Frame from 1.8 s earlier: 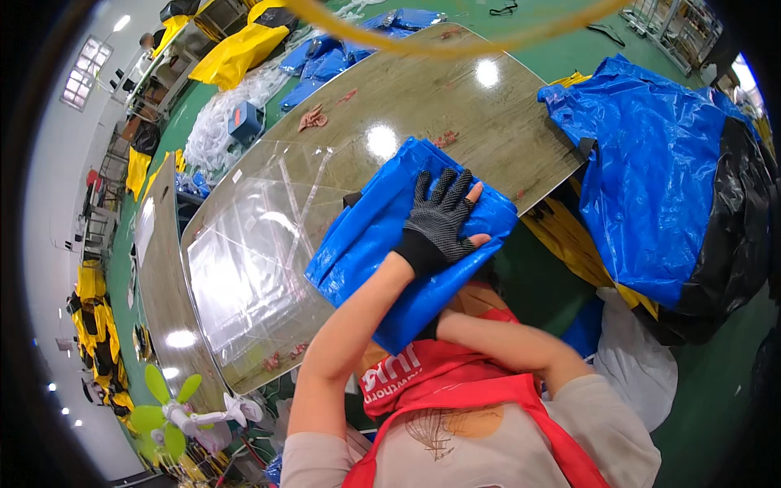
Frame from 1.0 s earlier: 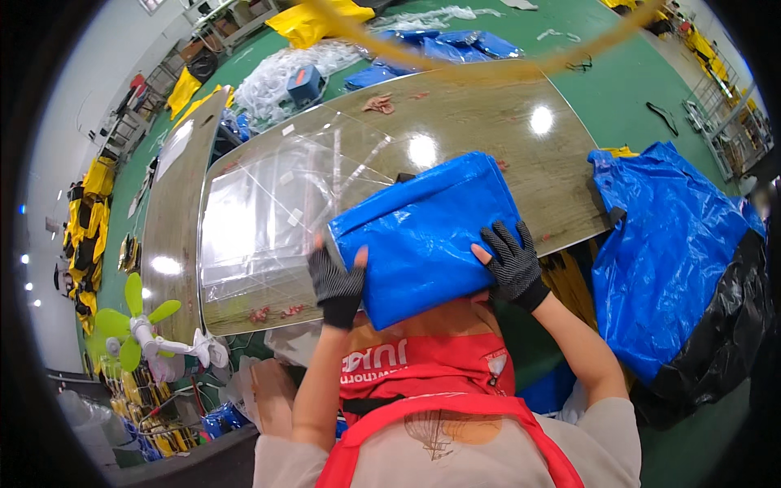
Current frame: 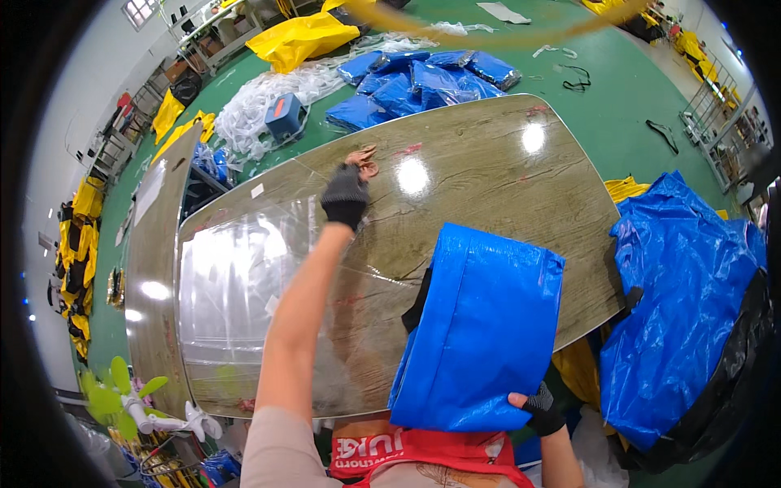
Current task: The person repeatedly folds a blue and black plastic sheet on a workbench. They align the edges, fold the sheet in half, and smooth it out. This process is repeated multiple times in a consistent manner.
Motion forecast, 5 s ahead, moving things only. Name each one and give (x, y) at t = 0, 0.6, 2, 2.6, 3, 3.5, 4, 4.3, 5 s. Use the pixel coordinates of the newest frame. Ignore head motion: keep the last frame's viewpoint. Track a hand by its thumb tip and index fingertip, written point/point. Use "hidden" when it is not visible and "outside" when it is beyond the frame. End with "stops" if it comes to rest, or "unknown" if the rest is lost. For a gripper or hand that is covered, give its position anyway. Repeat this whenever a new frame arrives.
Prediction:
folded blue and black plastic sheet: (480, 329) (512, 360) (352, 423) (342, 426) (386, 438) (402, 417) (402, 414) (401, 427) (369, 396)
clear plastic packaging bag: (311, 262) (342, 299) (327, 284) (321, 310) (371, 325) (388, 325) (393, 339) (404, 378) (371, 364)
left hand: (374, 180)/(366, 175) (374, 369)/(366, 345) (337, 407)/(313, 371) (283, 394)/(266, 372) (332, 447)/(342, 427) (341, 431)/(345, 430) (326, 425)/(331, 406) (366, 477)/(357, 439) (368, 466)/(313, 447)
right hand: (514, 396)/(512, 369) (562, 400)/(555, 369) (393, 351)/(397, 351) (360, 381)/(369, 349) (434, 458)/(433, 408) (454, 429)/(455, 402) (466, 433)/(465, 408) outside/(447, 446) (466, 430)/(495, 372)

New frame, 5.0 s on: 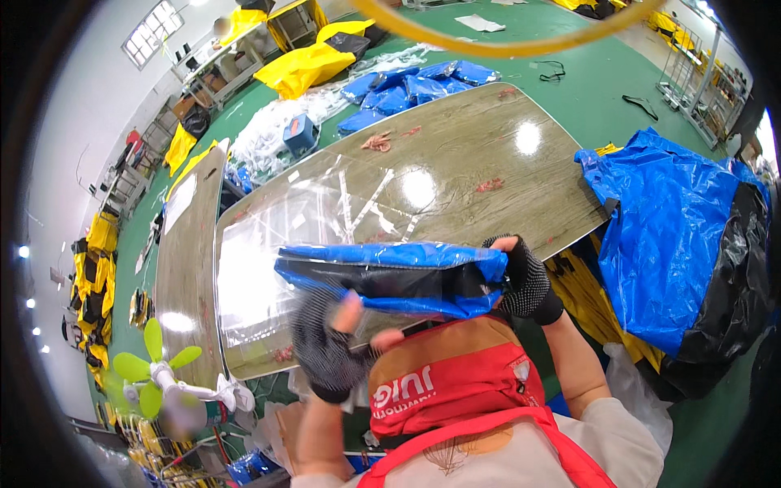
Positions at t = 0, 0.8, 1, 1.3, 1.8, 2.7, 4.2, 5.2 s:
folded blue and black plastic sheet: (393, 278) (453, 188) (438, 207) (430, 218) (415, 288) (417, 289) (460, 304) hidden
clear plastic packaging bag: (393, 266) (452, 207) (438, 218) (430, 226) (415, 284) (416, 279) (460, 300) hidden
thin adhesive backing strip: hidden hidden hidden hidden hidden (551, 21) (526, 140) (526, 140)
left hand: (398, 339)/(349, 296) (385, 247)/(307, 162) (328, 218)/(310, 172) (285, 219)/(308, 204) (283, 197)/(301, 202) (330, 229)/(345, 225) (444, 278)/(423, 248) (348, 265)/(342, 256)
right hand: (479, 301)/(488, 241) (584, 152)/(595, 98) (549, 125)/(542, 125) (538, 140)/(517, 137) (489, 128)/(480, 141) (516, 65)/(514, 65) (485, 267)/(472, 221) (613, 145)/(600, 138)

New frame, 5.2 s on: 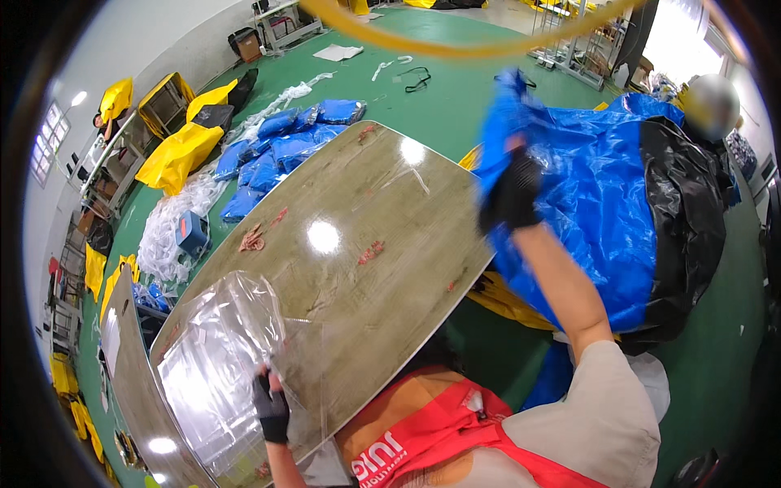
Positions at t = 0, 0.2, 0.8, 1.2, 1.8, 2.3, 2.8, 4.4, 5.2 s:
blue and black plastic sheet with straps: (598, 213) (472, 235) (318, 339) (280, 329) (340, 351) (347, 349) (318, 382) (355, 344) (335, 367)
left hand: (276, 374)/(267, 364) (220, 316)/(238, 297) (180, 418)/(172, 417) (268, 379)/(242, 357) unknown
right hand: (501, 161)/(485, 154) (341, 445)/(299, 426) (438, 215)/(446, 191) (313, 172)/(294, 146) (468, 305)/(440, 310) (448, 373)/(427, 363) (426, 236)/(424, 204) (386, 266)/(392, 248) (397, 259)/(405, 243)

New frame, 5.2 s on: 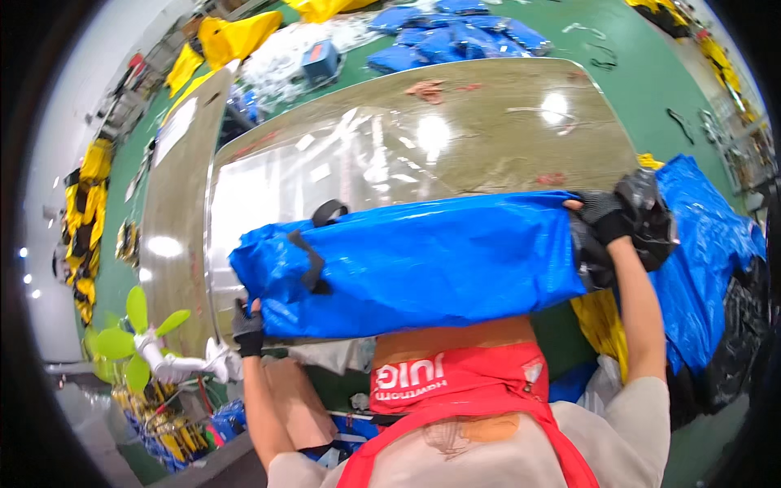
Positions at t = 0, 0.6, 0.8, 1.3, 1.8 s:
blue and black plastic sheet with straps: (445, 262) (519, 246) (520, 246) (510, 242) (490, 237)
left hand: (251, 304)/(239, 301) (478, 278)/(473, 224) (472, 280)/(467, 226) (543, 269)/(535, 218) (555, 245)/(553, 205)
right hand: (564, 201)/(570, 192) (645, 247)/(646, 186) (652, 240)/(652, 226) (623, 212)/(636, 212) (631, 231)/(645, 224)

